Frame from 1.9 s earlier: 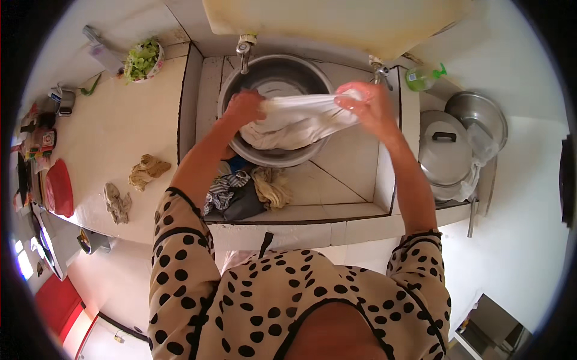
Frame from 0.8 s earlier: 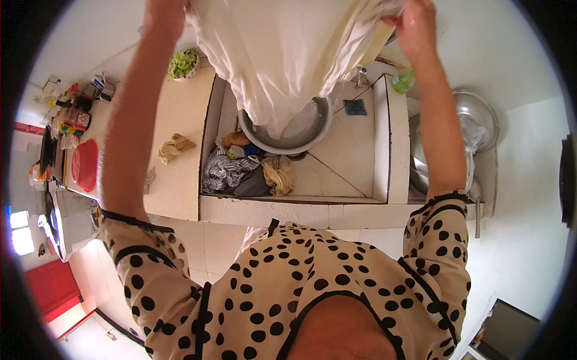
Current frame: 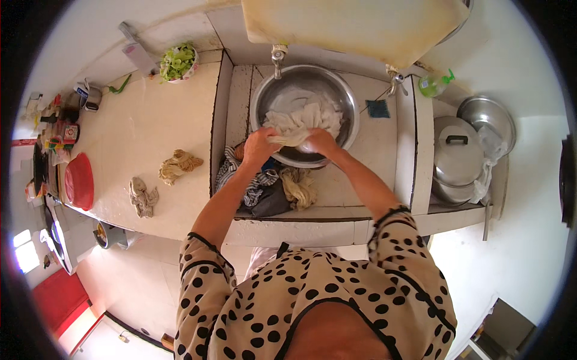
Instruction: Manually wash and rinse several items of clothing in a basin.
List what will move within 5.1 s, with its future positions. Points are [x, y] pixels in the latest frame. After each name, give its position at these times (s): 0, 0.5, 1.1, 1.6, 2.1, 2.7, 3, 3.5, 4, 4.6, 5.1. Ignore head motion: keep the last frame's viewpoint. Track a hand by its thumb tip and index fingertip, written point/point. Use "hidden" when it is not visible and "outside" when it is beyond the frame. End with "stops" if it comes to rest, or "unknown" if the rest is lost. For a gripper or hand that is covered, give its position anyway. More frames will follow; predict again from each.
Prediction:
white garment: [299, 122] [342, 69] [302, 125] [298, 127] [297, 127] [310, 101] [364, 51] [305, 111] [310, 96] [293, 112] [298, 125]
left hand: [279, 147]/[276, 135] [237, 144]/[234, 132] [220, 163]/[221, 157] [219, 166]/[220, 159] [217, 167]/[217, 161] [221, 161]/[220, 156] [220, 161]/[219, 158] [224, 157]/[225, 153] [222, 159]/[222, 156] [219, 164]/[219, 159] [223, 167]/[222, 163]
right hand: [307, 138]/[306, 132] outside [318, 90]/[319, 94] [313, 107]/[314, 106] [319, 111]/[318, 110] [359, 25]/[353, 23] unknown

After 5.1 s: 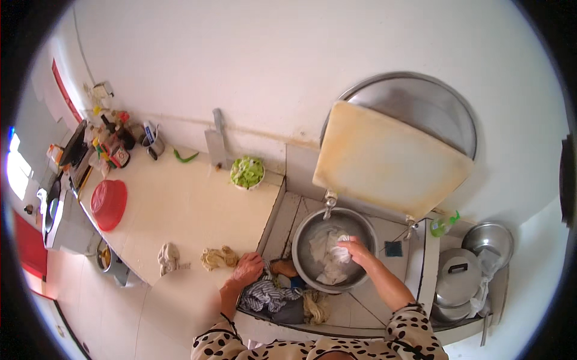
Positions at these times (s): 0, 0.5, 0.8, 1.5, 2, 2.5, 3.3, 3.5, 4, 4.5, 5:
white garment: [332, 252] [397, 203] [325, 247] [366, 240] [346, 250] [311, 276] [329, 277] [352, 278] [348, 282] [343, 304] [351, 319]
left hand: [260, 267]/[261, 264] [260, 259]/[262, 256] [258, 264]/[260, 261] [330, 271]/[320, 225] [324, 224]/[333, 216] [300, 256]/[314, 254] [320, 257]/[323, 245] [320, 255]/[322, 245] [341, 249]/[351, 243] [351, 293]/[358, 288] [363, 318]/[368, 310]
right hand: [336, 242]/[337, 238] [451, 153]/[441, 146] [336, 246]/[337, 240] [381, 227]/[373, 216] [392, 268]/[377, 270] [345, 263]/[328, 258] [342, 275]/[330, 271] [362, 275]/[350, 268] [361, 279]/[346, 273] [352, 317]/[346, 314] [358, 322]/[346, 319]

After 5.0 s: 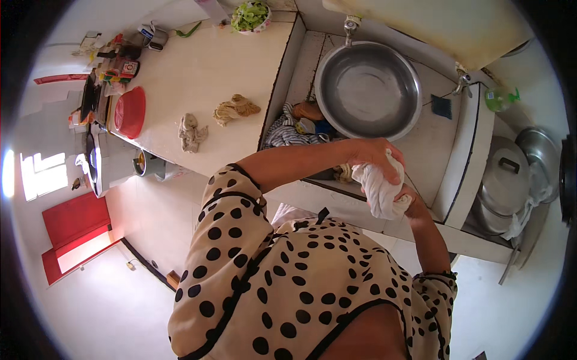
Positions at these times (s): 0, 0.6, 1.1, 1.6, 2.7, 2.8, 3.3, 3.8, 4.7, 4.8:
white garment: [381, 186] [406, 191] [435, 167] [410, 181] [426, 165] [431, 166] [443, 201] [424, 198] [405, 186] [402, 185]
left hand: [393, 186]/[402, 178] [414, 200]/[426, 188] [437, 137]/[436, 138] [434, 180]/[433, 179] [440, 166]/[423, 125] [437, 155]/[423, 130] [458, 161]/[458, 170] [458, 183]/[446, 194] [423, 181]/[417, 183] [421, 179]/[415, 180]
right hand: [390, 193]/[378, 185] [429, 172]/[413, 156] [453, 175]/[460, 169] [397, 209]/[403, 204] [446, 162]/[439, 154] [454, 166]/[449, 157] [465, 223]/[467, 209] [410, 237]/[418, 229] [381, 210]/[384, 203] [377, 207]/[381, 199]

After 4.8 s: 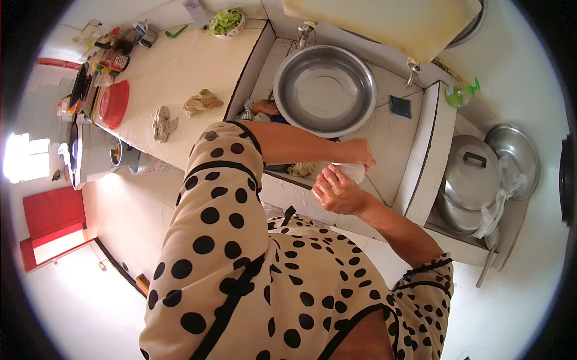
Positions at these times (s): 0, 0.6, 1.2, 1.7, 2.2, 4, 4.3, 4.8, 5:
white garment: [350, 173] [255, 93] [222, 87] [201, 85] stops
round steel wash basin: [325, 91] [325, 91] [325, 91] [325, 91] [325, 91] [366, 130] [379, 137] [369, 133] [369, 133]
bunch of blue and brown socks: [268, 111] [268, 111] [268, 111] [259, 113] [266, 120] [257, 115] [260, 113] [297, 89] [299, 82]
left hand: [369, 167]/[364, 169] [234, 69]/[242, 72] [206, 71]/[205, 73] [236, 108]/[240, 98] [254, 129]/[260, 110] [251, 116]/[260, 117] [254, 114]/[263, 116] [281, 83]/[280, 85] [298, 87]/[288, 73]
right hand: [320, 191]/[324, 183] [294, 116]/[298, 104] [267, 127]/[278, 113] [277, 116]/[280, 114] [265, 131]/[275, 127] [398, 150]/[403, 154] [409, 161]/[421, 159] [307, 36]/[312, 43] [299, 40]/[312, 45]

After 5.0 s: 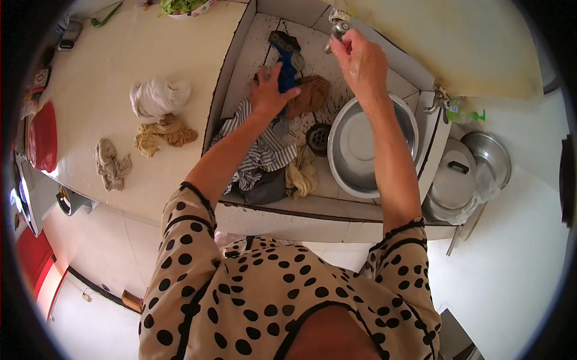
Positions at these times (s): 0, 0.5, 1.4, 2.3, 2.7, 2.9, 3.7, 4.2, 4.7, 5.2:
bunch of blue and brown socks: [297, 81] [297, 76] [294, 73] [294, 84] [291, 89] [287, 87] [296, 105] [286, 97] [253, 93] [369, 146]
left hand: [293, 86]/[278, 64] [288, 99]/[297, 79] [292, 76]/[288, 73] [293, 79]/[286, 81] [290, 83]/[283, 80] [288, 91]/[280, 79] [295, 126]/[298, 99] [291, 90]/[291, 73] [294, 102]/[290, 82] [370, 130]/[358, 109]
right hand: [330, 39]/[344, 47] [346, 43]/[354, 49] [293, 80]/[292, 73] [291, 91]/[296, 91] [294, 88]/[301, 86] [295, 90]/[298, 87] [353, 50]/[351, 39] [348, 58]/[346, 39] [310, 56]/[321, 33] [390, 175]/[406, 172]

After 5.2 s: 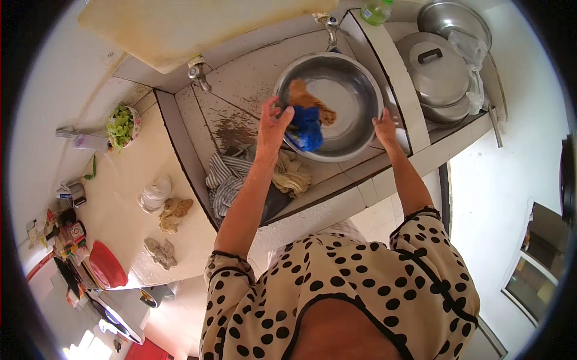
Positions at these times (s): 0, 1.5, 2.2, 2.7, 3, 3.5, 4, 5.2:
bunch of blue and brown socks: [306, 117] [313, 142] [304, 123] [313, 140] [312, 126] [316, 126] [302, 149] [311, 146]
left hand: [287, 108]/[276, 99] [292, 113]/[311, 110] [288, 118]/[280, 126] [299, 134]/[303, 124] [300, 123]/[301, 117] [298, 111]/[284, 118] [283, 122]/[294, 112] [293, 111]/[301, 108]
right hand: [375, 117]/[386, 103] [291, 181]/[285, 170] [324, 128]/[322, 111] [293, 189]/[288, 181] [319, 100]/[318, 99] [333, 115]/[337, 100] [283, 129]/[281, 120] [287, 130]/[289, 123]

